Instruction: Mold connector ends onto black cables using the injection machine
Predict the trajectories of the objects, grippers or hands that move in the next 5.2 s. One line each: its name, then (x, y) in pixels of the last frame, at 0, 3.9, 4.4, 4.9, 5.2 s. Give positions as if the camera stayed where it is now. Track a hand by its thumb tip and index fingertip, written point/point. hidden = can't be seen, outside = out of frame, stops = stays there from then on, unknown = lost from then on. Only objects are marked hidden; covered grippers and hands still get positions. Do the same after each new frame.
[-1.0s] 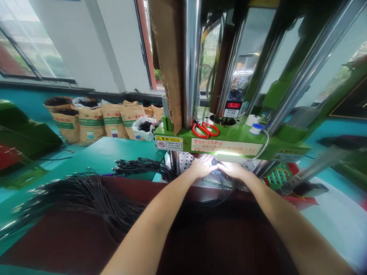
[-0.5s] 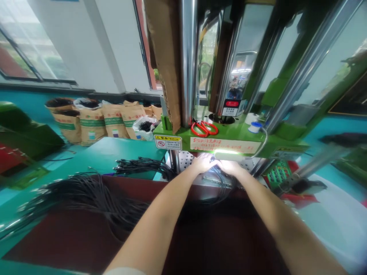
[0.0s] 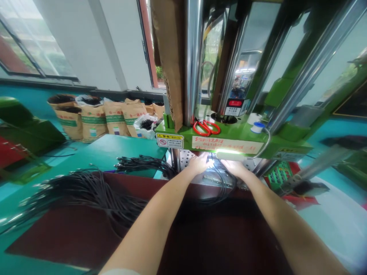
first bunch of black cables: (219, 177) (241, 195) stops
second bunch of black cables: hidden (274, 219) (274, 219) (281, 213) (282, 214)
left hand: (213, 161)/(209, 152) outside (244, 209)/(242, 207) (247, 204)/(248, 205) (250, 208)/(249, 205)
right hand: (221, 160)/(218, 158) outside/(291, 267) outside outside outside

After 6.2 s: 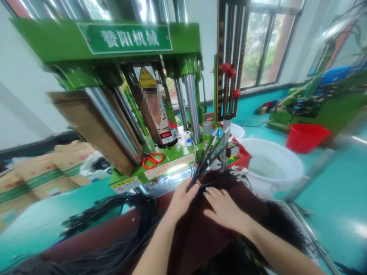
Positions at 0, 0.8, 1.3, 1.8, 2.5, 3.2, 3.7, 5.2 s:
second bunch of black cables: (197, 176) (242, 186) (240, 180) (241, 177) (243, 180) (241, 178) (237, 173) (224, 227)
left hand: (197, 184)/(199, 186) (237, 191)/(232, 197) (236, 190)/(232, 191) (236, 188)/(230, 189) (234, 182)/(234, 192) (235, 188)/(234, 192) (232, 183)/(230, 188) (234, 213)/(239, 226)
right hand: (205, 212)/(202, 194) (240, 177)/(230, 170) (245, 179)/(241, 191) (260, 172)/(257, 187) (243, 174)/(245, 176) (249, 169)/(250, 169) (245, 174)/(243, 168) (216, 198)/(206, 194)

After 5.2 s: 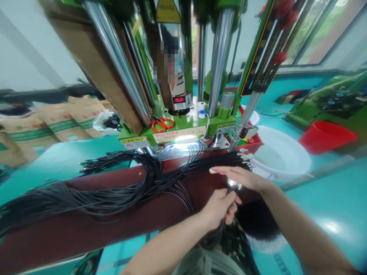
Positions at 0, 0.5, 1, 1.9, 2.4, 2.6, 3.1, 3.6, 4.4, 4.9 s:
second bunch of black cables: (228, 199) (208, 173) (208, 175) (217, 179) (216, 179) (207, 178) (214, 178) (203, 180) (210, 179) (203, 184)
metal connector holder bar: hidden (210, 148) (211, 156) (224, 160) (218, 159) (221, 158) (220, 161) (222, 162) (216, 163) (217, 162)
left hand: (238, 189)/(239, 200) (213, 161)/(213, 169) (215, 165)/(213, 171) (230, 175)/(223, 180) (228, 176)/(222, 182) (214, 165)/(216, 172) (223, 174)/(219, 179) (207, 164)/(210, 169) (219, 173)/(217, 180) (203, 163)/(209, 171)
right hand: (224, 172)/(213, 167) (214, 149)/(211, 144) (221, 162)/(220, 163) (232, 167)/(227, 163) (228, 171)/(224, 165) (231, 169)/(228, 165) (229, 170)/(225, 166) (230, 170)/(227, 166) (227, 173)/(223, 169) (228, 173)/(224, 168)

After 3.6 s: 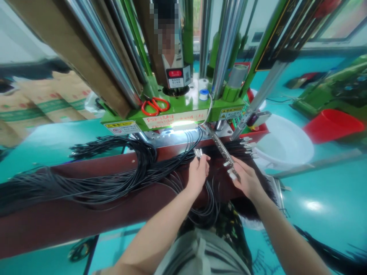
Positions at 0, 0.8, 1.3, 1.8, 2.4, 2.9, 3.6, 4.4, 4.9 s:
second bunch of black cables: (202, 171) (209, 171) (202, 175) (209, 180) (209, 180) (211, 181) (210, 183) (210, 187) (215, 166)
metal connector holder bar: (224, 153) (217, 153) (217, 153) (214, 158) (218, 156) (215, 157) (214, 163) (214, 165) (220, 149)
left hand: (207, 154)/(210, 160) (220, 164)/(217, 172) (202, 154)/(209, 162) (213, 159)/(213, 169) (196, 152)/(200, 158) (209, 155)/(206, 168) (202, 158)/(198, 173) (203, 161)/(199, 175) (190, 163)/(193, 166)
right hand: (233, 162)/(229, 157) (229, 166)/(224, 160) (230, 165)/(226, 159) (228, 168)/(221, 161) (229, 166)/(225, 160) (229, 168)/(223, 162) (228, 169)/(221, 164) (231, 176)/(222, 168) (236, 155)/(231, 149)

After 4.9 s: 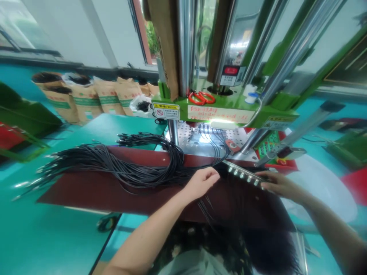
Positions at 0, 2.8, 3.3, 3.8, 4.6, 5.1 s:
first bunch of black cables: (217, 145) (220, 151) (219, 149) (229, 157) (136, 136) (139, 137)
second bunch of black cables: (236, 187) (227, 175) stops
metal connector holder bar: (210, 127) hidden hidden (218, 134) (228, 152) (223, 155)
metal connector holder bar: (245, 172) (226, 160) stops
left hand: (218, 176)/(220, 180) (219, 138)/(225, 140) (221, 135)/(226, 133) (233, 148)/(237, 148) (131, 119)/(129, 122) (137, 131)/(135, 133)

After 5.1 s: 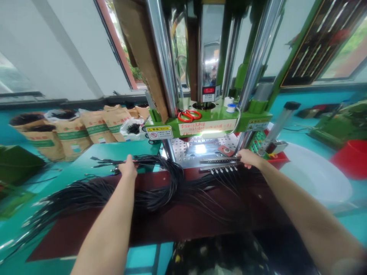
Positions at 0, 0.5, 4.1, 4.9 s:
first bunch of black cables: (135, 161) (143, 161) stops
second bunch of black cables: (227, 180) (227, 180) (213, 162) (214, 162)
metal connector holder bar: (221, 167) (221, 167) (205, 142) (206, 141)
left hand: (132, 156)/(131, 159) (134, 154)/(139, 160) (201, 147)/(201, 145) (205, 146)/(205, 145)
right hand: (243, 163)/(238, 160) (242, 162)/(237, 162) (211, 145)/(211, 143) (207, 145)/(206, 144)

